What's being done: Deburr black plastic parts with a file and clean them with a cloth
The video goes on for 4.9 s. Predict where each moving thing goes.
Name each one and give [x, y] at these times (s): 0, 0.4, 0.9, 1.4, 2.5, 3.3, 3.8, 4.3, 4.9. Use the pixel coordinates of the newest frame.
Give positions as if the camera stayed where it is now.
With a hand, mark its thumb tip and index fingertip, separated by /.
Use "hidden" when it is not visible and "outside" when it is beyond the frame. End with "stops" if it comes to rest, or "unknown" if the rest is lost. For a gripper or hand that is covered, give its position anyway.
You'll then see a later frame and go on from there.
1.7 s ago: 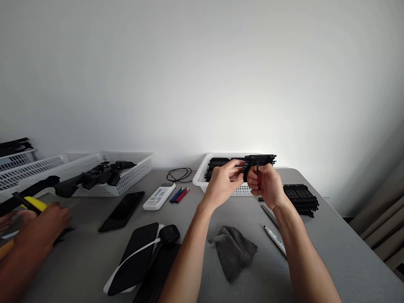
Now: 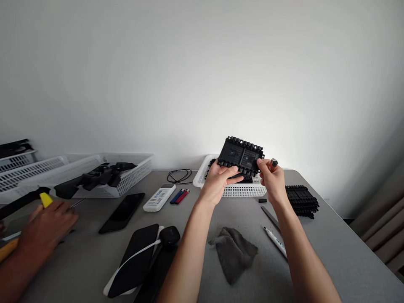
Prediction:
black ridged plastic part: [241, 157] [246, 165] [243, 162] [250, 164] [253, 164] [246, 166] [252, 166] [242, 161] [247, 170]
orange lighter: [273, 165] [276, 165] [258, 175] [242, 188] [248, 182] [263, 178] [249, 185] [273, 162] [269, 167]
left hand: [239, 168]/[235, 162] [235, 167]/[231, 164] [232, 164]/[228, 163] [237, 167]/[235, 166] [238, 170]/[240, 166] [231, 167]/[231, 165] [238, 170]/[243, 167] [232, 166]/[224, 160] [235, 166]/[239, 162]
right hand: [257, 160]/[262, 168] [264, 159]/[264, 166] [253, 169]/[246, 172] [242, 171]/[240, 187] [251, 173]/[249, 181] [264, 167]/[264, 174] [248, 176]/[247, 184] [257, 164]/[264, 162] [256, 163]/[263, 170]

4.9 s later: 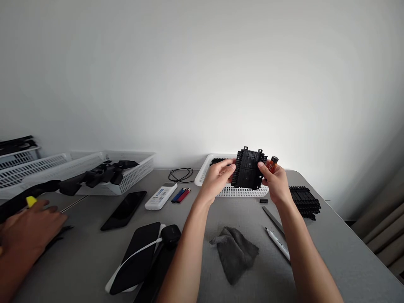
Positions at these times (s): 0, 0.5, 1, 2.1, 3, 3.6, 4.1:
black ridged plastic part: [249, 169] [248, 169] [251, 163] [253, 164] [244, 158] [249, 160] [249, 155]
orange lighter: [272, 167] [278, 160] [254, 178] [256, 178] [264, 180] [274, 166] [262, 179]
left hand: [238, 165]/[241, 161] [239, 173]/[238, 164] [242, 178]/[241, 171] [244, 179]/[243, 173] [239, 166]/[234, 157] [238, 165]/[238, 157] [239, 166]/[233, 158]
right hand: [258, 163]/[266, 170] [272, 160]/[270, 169] [254, 174]/[254, 181] [257, 170]/[256, 178] [260, 164]/[254, 169] [259, 167]/[269, 170] [259, 165]/[260, 180]

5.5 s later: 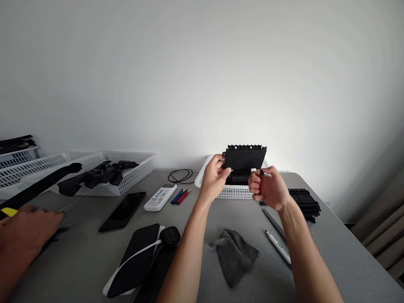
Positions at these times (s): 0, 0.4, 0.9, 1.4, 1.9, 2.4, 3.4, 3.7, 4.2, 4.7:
black ridged plastic part: [244, 157] [247, 160] [232, 152] [234, 169] [237, 175] [246, 172] [238, 182] [238, 183] [236, 166] [242, 170]
orange lighter: [260, 178] [258, 180] [249, 182] [244, 227] [252, 232] stops
flat metal file with yellow and black handle: [275, 225] [275, 225] [275, 225] [275, 225] [275, 225] [275, 225] [275, 225] [282, 244] [282, 210] [265, 163]
left hand: [233, 168]/[229, 160] [234, 170]/[232, 161] [226, 165]/[219, 158] [222, 170]/[213, 171] [224, 173]/[216, 181] unknown
right hand: [260, 171]/[260, 181] [257, 173]/[257, 179] [247, 179]/[246, 185] [248, 228]/[246, 228] [254, 187]/[243, 191] [259, 174]/[261, 164] [279, 228]/[278, 226] [288, 238]/[286, 239] [295, 199]/[289, 203] [265, 163]/[265, 177]

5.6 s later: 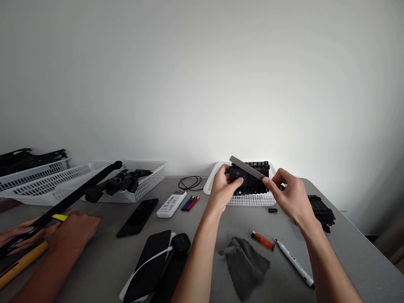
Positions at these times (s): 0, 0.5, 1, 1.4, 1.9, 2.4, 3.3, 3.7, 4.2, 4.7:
black ridged plastic part: [249, 178] [253, 181] [251, 180] [252, 180] [252, 180] [251, 179] [246, 176] [245, 175] [257, 183] [253, 181]
flat metal file with yellow and black handle: [266, 180] [265, 184] [265, 184] [265, 184] [266, 184] [267, 183] [284, 178] [290, 172] [287, 171] [289, 176]
left hand: [244, 179]/[237, 169] [247, 180]/[239, 171] [245, 179]/[237, 169] [245, 179]/[238, 169] [245, 179]/[237, 170] [245, 178]/[236, 169] [241, 176]/[230, 169] [240, 176]/[228, 168] [255, 184]/[247, 174] [247, 178]/[240, 166]
right hand: [264, 178]/[276, 190] [262, 180]/[276, 190] [261, 180]/[275, 192] [262, 180]/[276, 191] [263, 180]/[277, 192] [263, 180]/[278, 192] [276, 174]/[290, 188] [283, 168]/[293, 182] [266, 173]/[279, 167] [270, 170]/[276, 181]

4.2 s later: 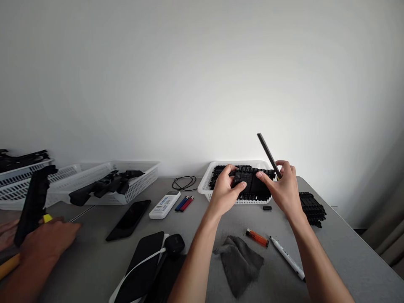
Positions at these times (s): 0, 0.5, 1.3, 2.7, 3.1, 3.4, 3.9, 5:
black ridged plastic part: [251, 183] [247, 180] [248, 185] [254, 192] [242, 189] [239, 180] hidden [236, 178]
flat metal file with yellow and black handle: [277, 171] [279, 176] [274, 178] [282, 176] [269, 179] [268, 176] [257, 178] [261, 179]
left hand: [248, 183]/[241, 173] [241, 177]/[234, 166] [245, 176]/[244, 168] [241, 185]/[244, 174] [238, 181]/[241, 172] [232, 174]/[234, 166] unknown
right hand: [260, 172]/[273, 166] [264, 169]/[270, 180] [257, 173]/[271, 187] [262, 174]/[271, 187] [259, 180]/[266, 189] [264, 171]/[265, 188] [254, 176]/[260, 194] [256, 176]/[262, 192]

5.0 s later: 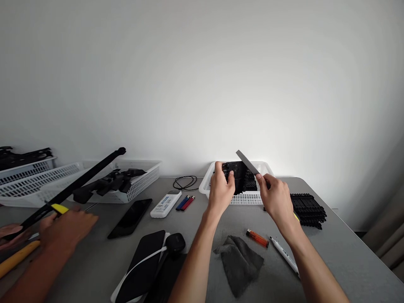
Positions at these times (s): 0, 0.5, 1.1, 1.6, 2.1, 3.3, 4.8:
flat metal file with yellow and black handle: [262, 179] [257, 179] [252, 182] [265, 180] [265, 176] [257, 185] [273, 177]
right hand: [257, 176]/[263, 192] [256, 176]/[265, 192] [249, 179]/[258, 196] [261, 175]/[265, 189] [262, 172]/[263, 187] [252, 180]/[263, 189] [266, 172]/[274, 180]

